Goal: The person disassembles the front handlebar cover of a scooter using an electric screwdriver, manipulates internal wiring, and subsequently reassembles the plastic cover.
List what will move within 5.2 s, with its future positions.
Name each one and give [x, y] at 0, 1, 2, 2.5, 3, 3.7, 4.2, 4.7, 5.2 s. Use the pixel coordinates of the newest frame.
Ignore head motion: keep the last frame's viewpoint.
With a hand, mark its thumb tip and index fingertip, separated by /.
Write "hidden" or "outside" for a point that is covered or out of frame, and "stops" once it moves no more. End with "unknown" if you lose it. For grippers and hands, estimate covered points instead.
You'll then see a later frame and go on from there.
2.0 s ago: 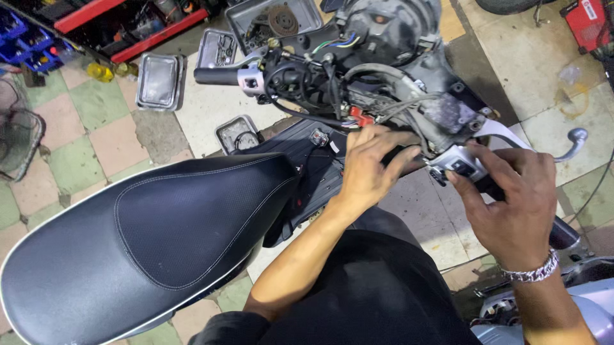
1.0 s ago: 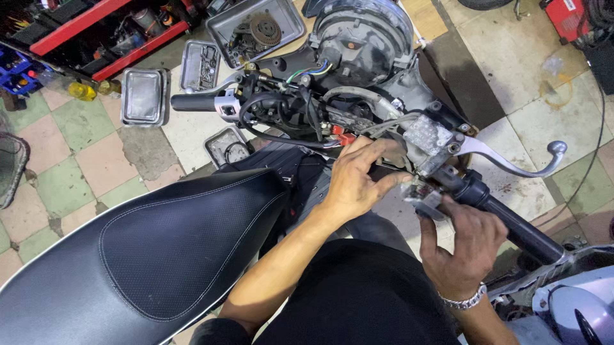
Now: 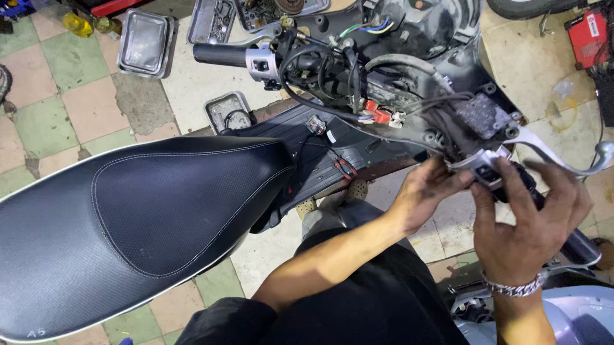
silver handlebar switch housing: [482, 168] [490, 175] [484, 177] [488, 164] [492, 163] [468, 171] [483, 192] [496, 182] [481, 164]
scooter handlebar assembly with headlight and plastic cover: [393, 84] [390, 81] [397, 85] [404, 92] [417, 95] [418, 96] [416, 88] [427, 86] [439, 83]
left hand: [461, 178]/[465, 157] [455, 181]/[454, 170] [453, 184]/[448, 172] [455, 180]/[449, 166] [470, 195]/[439, 158] [482, 198]/[458, 148] [485, 213]/[473, 166] [494, 208]/[487, 151] [491, 192]/[469, 142]
right hand: [474, 187]/[499, 166] [474, 199]/[515, 188] [468, 196]/[514, 173] [480, 197]/[533, 160] [484, 201]/[537, 162] [520, 189]/[528, 166] [538, 218]/[541, 173] [544, 218]/[545, 176] [545, 222]/[549, 180]

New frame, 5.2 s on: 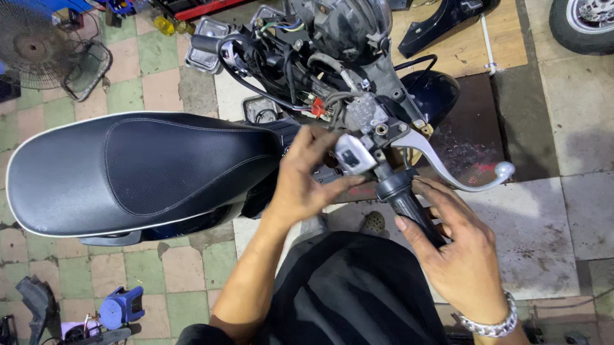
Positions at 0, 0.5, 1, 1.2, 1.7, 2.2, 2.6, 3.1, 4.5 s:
silver handlebar switch housing: [353, 154] [366, 158] [373, 169] [374, 173] [386, 179] [380, 174] [377, 172] [375, 174] [375, 168]
scooter handlebar assembly with headlight and plastic cover: [326, 77] [325, 78] [344, 106] [344, 110] [348, 109] [351, 111] [352, 109] [357, 103] [319, 91]
left hand: [362, 183]/[342, 132] [348, 185]/[338, 143] [347, 173]/[358, 168] [348, 176]/[355, 169] [356, 181]/[350, 181] [344, 170]/[346, 159] [349, 156]/[353, 172] [334, 195]/[344, 190] [417, 273]/[406, 240]
right hand: [400, 220]/[416, 180] [361, 208]/[405, 150] [356, 170]/[381, 148] [359, 170]/[388, 149] [377, 184]/[399, 165] [368, 186]/[395, 159] [370, 182]/[392, 157] [361, 185]/[387, 162] [430, 226]/[415, 222]

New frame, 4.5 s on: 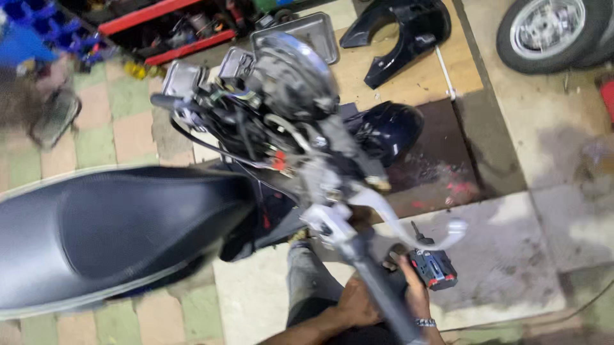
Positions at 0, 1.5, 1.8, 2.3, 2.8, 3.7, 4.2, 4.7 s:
cordless electric screwdriver: [430, 265] [363, 168] [364, 166] [362, 162] [362, 160] [361, 155] [355, 161] [357, 161]
scooter handlebar assembly with headlight and plastic cover: [286, 134] [276, 200] [277, 202] [282, 195] stops
left hand: [398, 313]/[384, 278] [340, 162]/[331, 166] [337, 157]/[331, 158] [341, 150]/[331, 153] [339, 158]/[332, 157] [336, 157]/[330, 157] [332, 163]/[322, 167] [336, 165]/[327, 166]
right hand: [406, 260]/[393, 256] [371, 180]/[369, 191] [370, 177]/[369, 189] [372, 172]/[367, 183] [371, 162]/[367, 184] [375, 170]/[367, 179] [367, 170]/[367, 185] [372, 168]/[361, 188]

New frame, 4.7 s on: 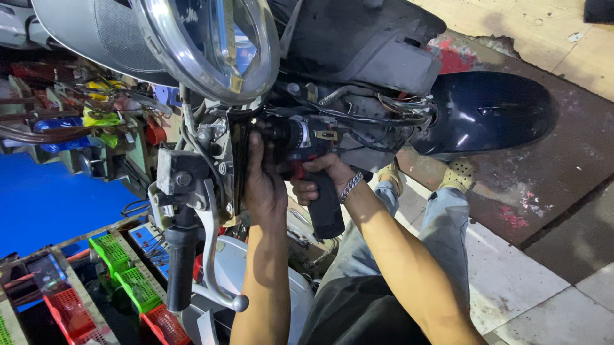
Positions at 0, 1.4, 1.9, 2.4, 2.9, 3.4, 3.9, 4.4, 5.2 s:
cordless electric screwdriver: [309, 145] [306, 143] [308, 140] [305, 141] [307, 144] [313, 148] [314, 147] [308, 143] [272, 180]
scooter handlebar assembly with headlight and plastic cover: [211, 115] [215, 106] [214, 104] [212, 103] [214, 100] [216, 101] [208, 89] [208, 89] [203, 79]
left hand: [254, 141]/[262, 129] [257, 140]/[266, 127] [258, 135]/[267, 123] [261, 135]/[270, 122] [269, 134]/[275, 124] [285, 162]/[286, 157] [321, 230]/[321, 217] [262, 228]/[265, 216] [181, 151]/[215, 145]
right hand: [310, 165]/[282, 173] [297, 168]/[292, 173] [304, 168]/[299, 175] [307, 164]/[299, 173] [313, 163]/[306, 174] [324, 156]/[305, 167] [323, 153]/[302, 160] [328, 179]/[336, 168] [249, 166]/[264, 158]

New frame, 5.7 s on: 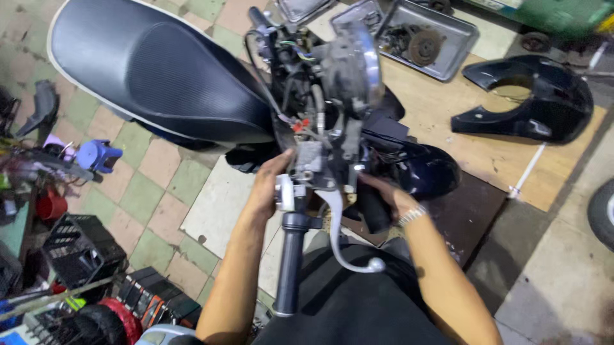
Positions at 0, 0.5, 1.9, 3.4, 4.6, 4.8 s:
cordless electric screwdriver: [369, 184] [356, 176] [418, 185] [193, 75] [184, 66] [184, 66]
scooter handlebar assembly with headlight and plastic cover: [319, 103] [313, 106] [311, 102] [316, 106] [304, 97] [307, 96]
left hand: [287, 153]/[303, 157] [281, 154]/[293, 161] [275, 151]/[284, 150] [213, 102]/[183, 83] [273, 208]/[275, 173] [279, 211]/[273, 178]
right hand: [360, 177]/[355, 180] [344, 182]/[341, 185] [422, 226]/[417, 227] [354, 190]/[354, 188] [357, 194]/[350, 190] [356, 196]/[350, 190]

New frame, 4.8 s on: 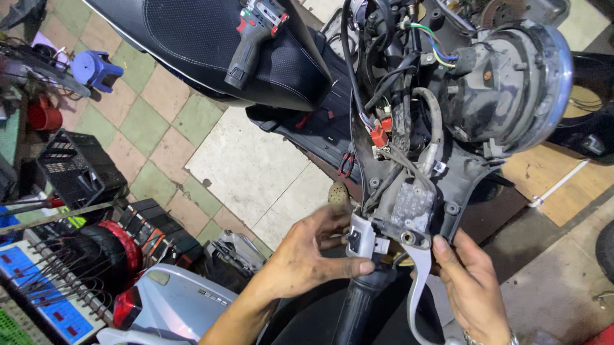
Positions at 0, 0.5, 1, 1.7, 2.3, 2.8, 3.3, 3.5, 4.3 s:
silver handlebar switch housing: [362, 239] [362, 236] [354, 231] [359, 228] [371, 235] [384, 243] [379, 240] [370, 243] [369, 242]
scooter handlebar assembly with headlight and plastic cover: [422, 110] [419, 104] [418, 103] [420, 102] [422, 111] [396, 123] [365, 126] [360, 125] [418, 121]
left hand: [366, 270]/[347, 203] [382, 251]/[361, 205] [372, 249]/[366, 209] [381, 246]/[372, 212] [396, 260]/[377, 232] [342, 228]/[362, 222] [347, 238]/[360, 221] [343, 240]/[363, 225] [368, 245]/[376, 226]
right hand: [439, 241]/[425, 224] [440, 251]/[431, 230] [441, 256]/[429, 237] [434, 251]/[425, 226] [437, 240]/[424, 224] [377, 275]/[385, 238] [383, 273]/[389, 243] [441, 266]/[456, 247] [457, 241]/[434, 233]

